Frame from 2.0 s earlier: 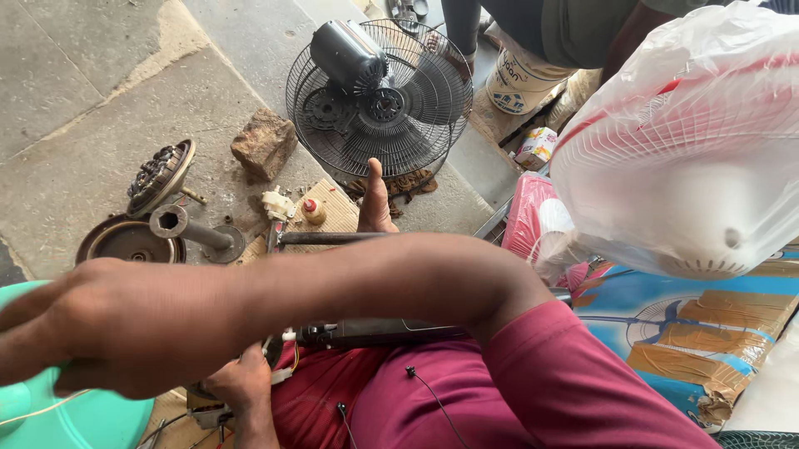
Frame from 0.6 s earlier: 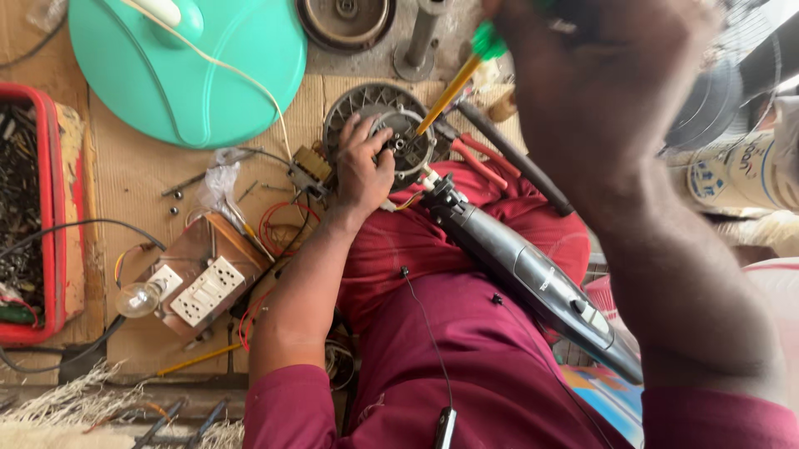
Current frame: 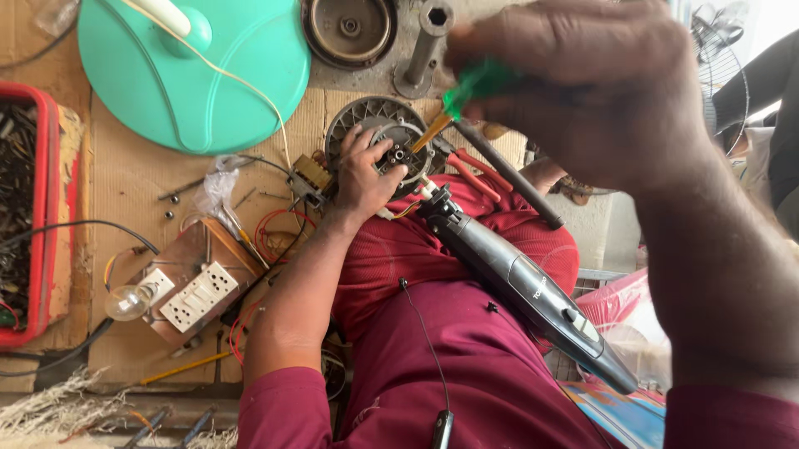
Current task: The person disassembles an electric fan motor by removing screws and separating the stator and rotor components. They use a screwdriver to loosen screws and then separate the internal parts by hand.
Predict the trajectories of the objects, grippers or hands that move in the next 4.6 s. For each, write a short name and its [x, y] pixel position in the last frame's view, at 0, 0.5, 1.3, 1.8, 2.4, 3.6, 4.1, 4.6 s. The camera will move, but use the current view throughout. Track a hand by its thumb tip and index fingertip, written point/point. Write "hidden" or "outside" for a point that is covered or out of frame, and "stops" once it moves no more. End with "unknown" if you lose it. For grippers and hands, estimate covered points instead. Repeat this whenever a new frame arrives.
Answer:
green-handled screwdriver with yellow shaft: [449, 115] [425, 133] [462, 96] [466, 107] [427, 122] [413, 76] [407, 85] [400, 84]
right hand: [477, 73]/[482, 47] [467, 113]/[468, 85] [518, 69]/[518, 73] [515, 101]/[568, 34] [471, 118]/[497, 59] [461, 58]/[463, 54] [448, 65]/[475, 86] [445, 66]/[436, 41]

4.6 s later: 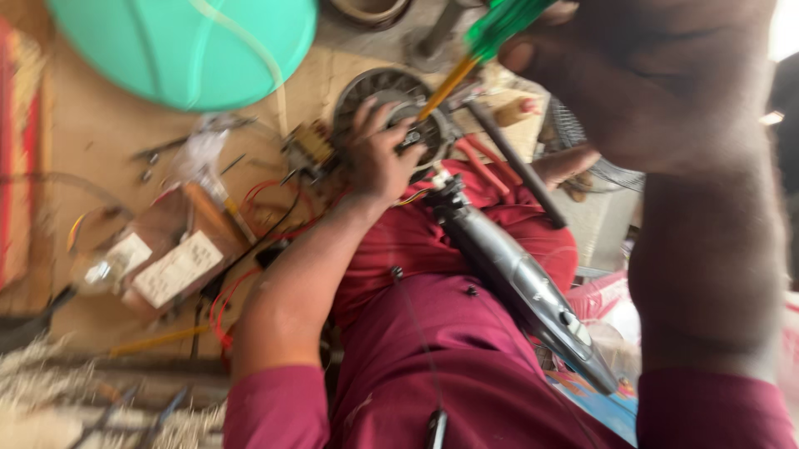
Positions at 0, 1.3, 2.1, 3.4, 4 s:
green-handled screwdriver with yellow shaft: [467, 65] [537, 47] [537, 25] [487, 101] [474, 97]
round grey fan housing with black stand column: [462, 218] [479, 242] [477, 236] [469, 223] [466, 222]
right hand: [527, 49]/[523, 17] [512, 115]/[585, 26] [501, 98]/outside [521, 92]/[537, 81] [496, 81]/[504, 51]

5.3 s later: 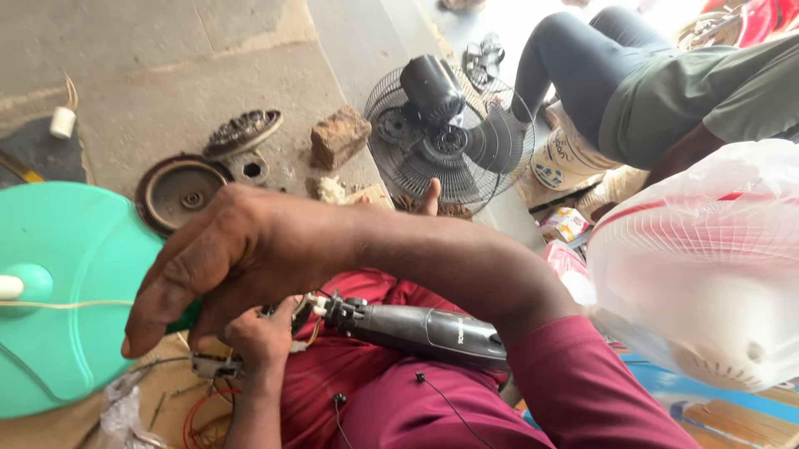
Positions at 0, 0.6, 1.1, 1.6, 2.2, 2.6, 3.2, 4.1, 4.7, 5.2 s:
green-handled screwdriver with yellow shaft: [190, 318] [237, 299] [262, 231] [394, 287] [409, 298] [418, 306] [429, 302] [378, 279] [383, 283] [383, 283]
left hand: [294, 297]/[271, 297] [292, 301]/[273, 292] [286, 290]/[266, 283] [281, 291]/[266, 285] [284, 294]/[270, 289] [290, 294]/[275, 290] [286, 285]/[274, 289] [283, 284]/[272, 290] [269, 288]/[259, 285] [248, 304]/[233, 297]
right hand: [206, 344]/[167, 336] [210, 315]/[166, 295] [270, 237]/[226, 123] [385, 293]/[371, 275] [402, 314]/[394, 310] [412, 304]/[398, 298] [410, 306]/[398, 291] [407, 293]/[399, 284] [409, 278]/[408, 274] [411, 282]/[410, 276]

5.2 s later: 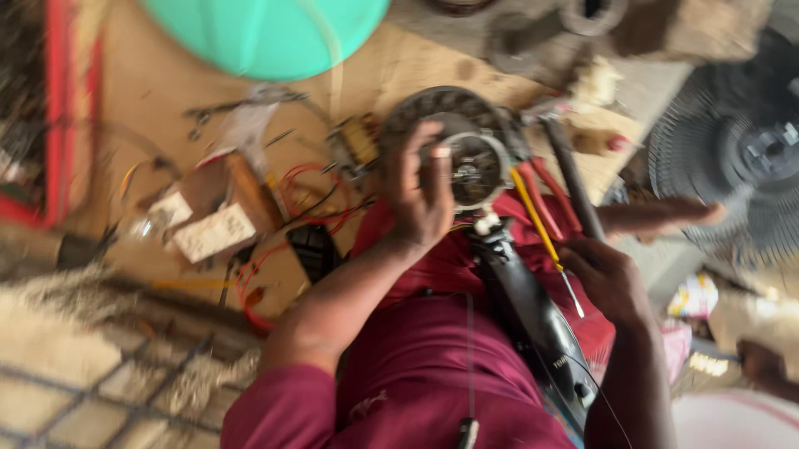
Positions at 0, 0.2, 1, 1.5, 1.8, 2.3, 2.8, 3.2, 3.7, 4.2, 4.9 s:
fan motor with copper windings and shaft: [355, 143] [355, 143] [351, 163] [269, 187] [373, 235] [534, 239] [544, 192] [586, 178] [500, 129] [492, 125] [480, 141]
left hand: [437, 152]/[429, 130] [372, 144]/[373, 131] [369, 138]/[336, 150] [223, 191]/[251, 155] [292, 233]/[383, 203] [473, 205]/[606, 267] [490, 243]/[481, 234] [648, 254]/[576, 197] [482, 129]/[510, 119] [471, 125]/[492, 110] [465, 148]/[477, 121]
right hand: [562, 255]/[562, 245] [558, 259]/[560, 249] [586, 286]/[582, 279] [601, 267]/[604, 246] [543, 312]/[526, 212] [643, 301]/[559, 173] [671, 210]/[571, 166] [690, 142]/[598, 131] [550, 95]/[519, 94] [529, 83]/[502, 96] [509, 106]/[481, 88]

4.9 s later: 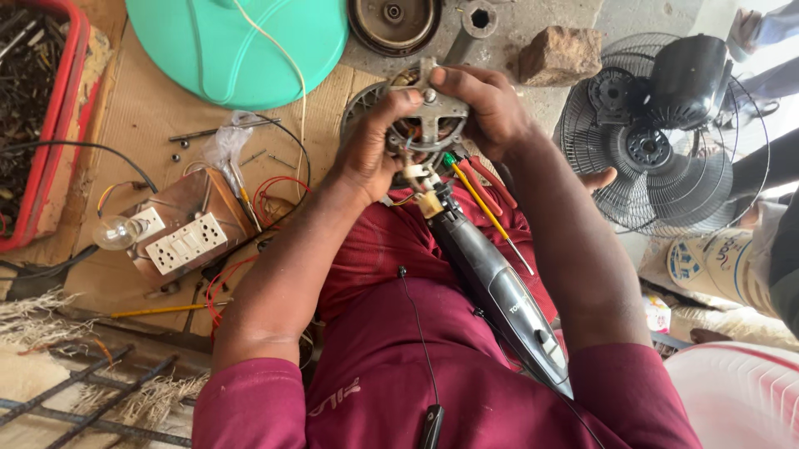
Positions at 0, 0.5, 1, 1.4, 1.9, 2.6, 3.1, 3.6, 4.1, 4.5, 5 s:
fan motor with copper windings and shaft: [427, 117] [424, 112] [419, 101] [410, 119] [401, 112] [411, 107] [401, 110] stops
round grey fan housing with black stand column: [452, 229] [452, 229] [462, 202] [454, 233] [442, 228] [458, 229] [437, 225] stops
left hand: [410, 96]/[422, 96] [395, 92]/[407, 87] [384, 84]/[396, 82] [388, 97]/[404, 97] [373, 111]/[388, 109] [388, 97]/[401, 88] [381, 106]/[392, 100] [385, 103]/[394, 112] [396, 112]/[395, 130] [396, 112]/[395, 134] [397, 118]/[398, 127]
right hand: [440, 74]/[424, 78] [477, 87]/[455, 92] [436, 152]/[418, 168] [431, 159]/[402, 186] [441, 163]/[422, 172] [435, 223]/[439, 208] [421, 85]/[411, 100] [418, 82]/[416, 94] [419, 81]/[425, 94] [412, 74]/[407, 74] [422, 77]/[414, 71]

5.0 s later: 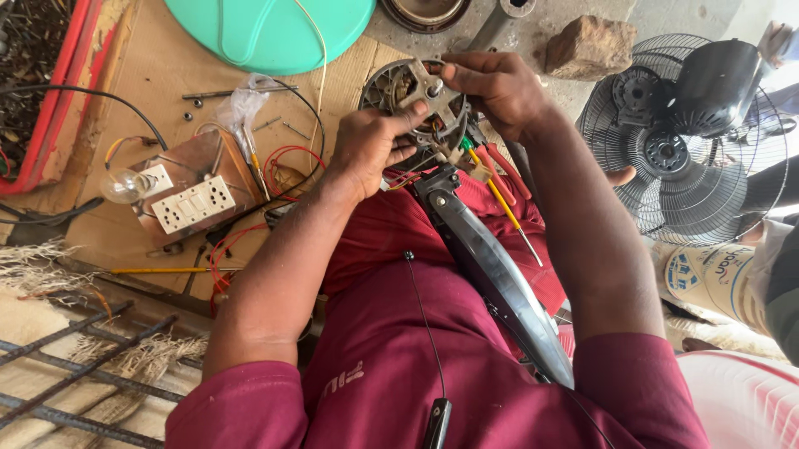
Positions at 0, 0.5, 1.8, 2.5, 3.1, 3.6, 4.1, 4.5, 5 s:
fan motor with copper windings and shaft: [424, 102] [425, 94] [430, 96] [437, 97] [448, 104] [439, 100] [415, 100] [417, 96] [426, 98]
left hand: [420, 107]/[419, 116] [412, 90]/[406, 112] [426, 108]/[413, 103] [455, 102]/[413, 67] [464, 99]/[407, 68] [465, 82]/[396, 66] [420, 62]/[408, 77] [425, 59]/[408, 82] [433, 59]/[416, 86]
right hand: [448, 68]/[440, 63] [438, 59]/[434, 63] [477, 74]/[476, 92] [448, 132]/[460, 117] [441, 123]/[464, 117] [450, 111]/[472, 108] [452, 116]/[455, 108] [453, 115]/[456, 106] [440, 106]/[464, 90]

